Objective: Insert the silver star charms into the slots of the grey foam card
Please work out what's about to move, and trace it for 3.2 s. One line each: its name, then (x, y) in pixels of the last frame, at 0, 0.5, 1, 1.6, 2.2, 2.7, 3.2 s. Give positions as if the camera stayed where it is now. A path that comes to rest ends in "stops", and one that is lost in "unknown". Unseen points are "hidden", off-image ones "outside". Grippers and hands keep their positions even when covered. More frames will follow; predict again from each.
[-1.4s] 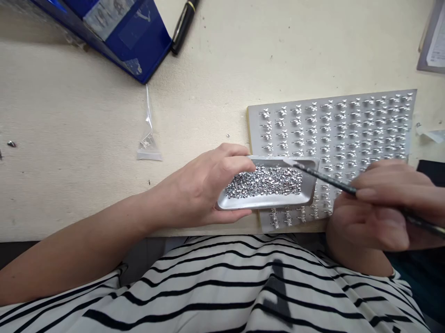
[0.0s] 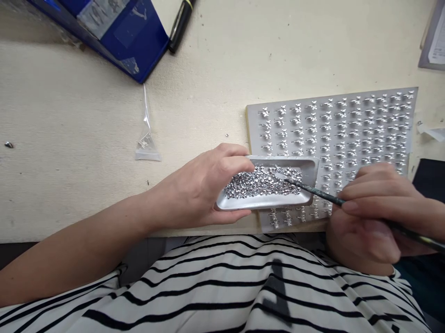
long black picker tool: hidden hidden (393, 180) (393, 177) (398, 180) (383, 214) (388, 197)

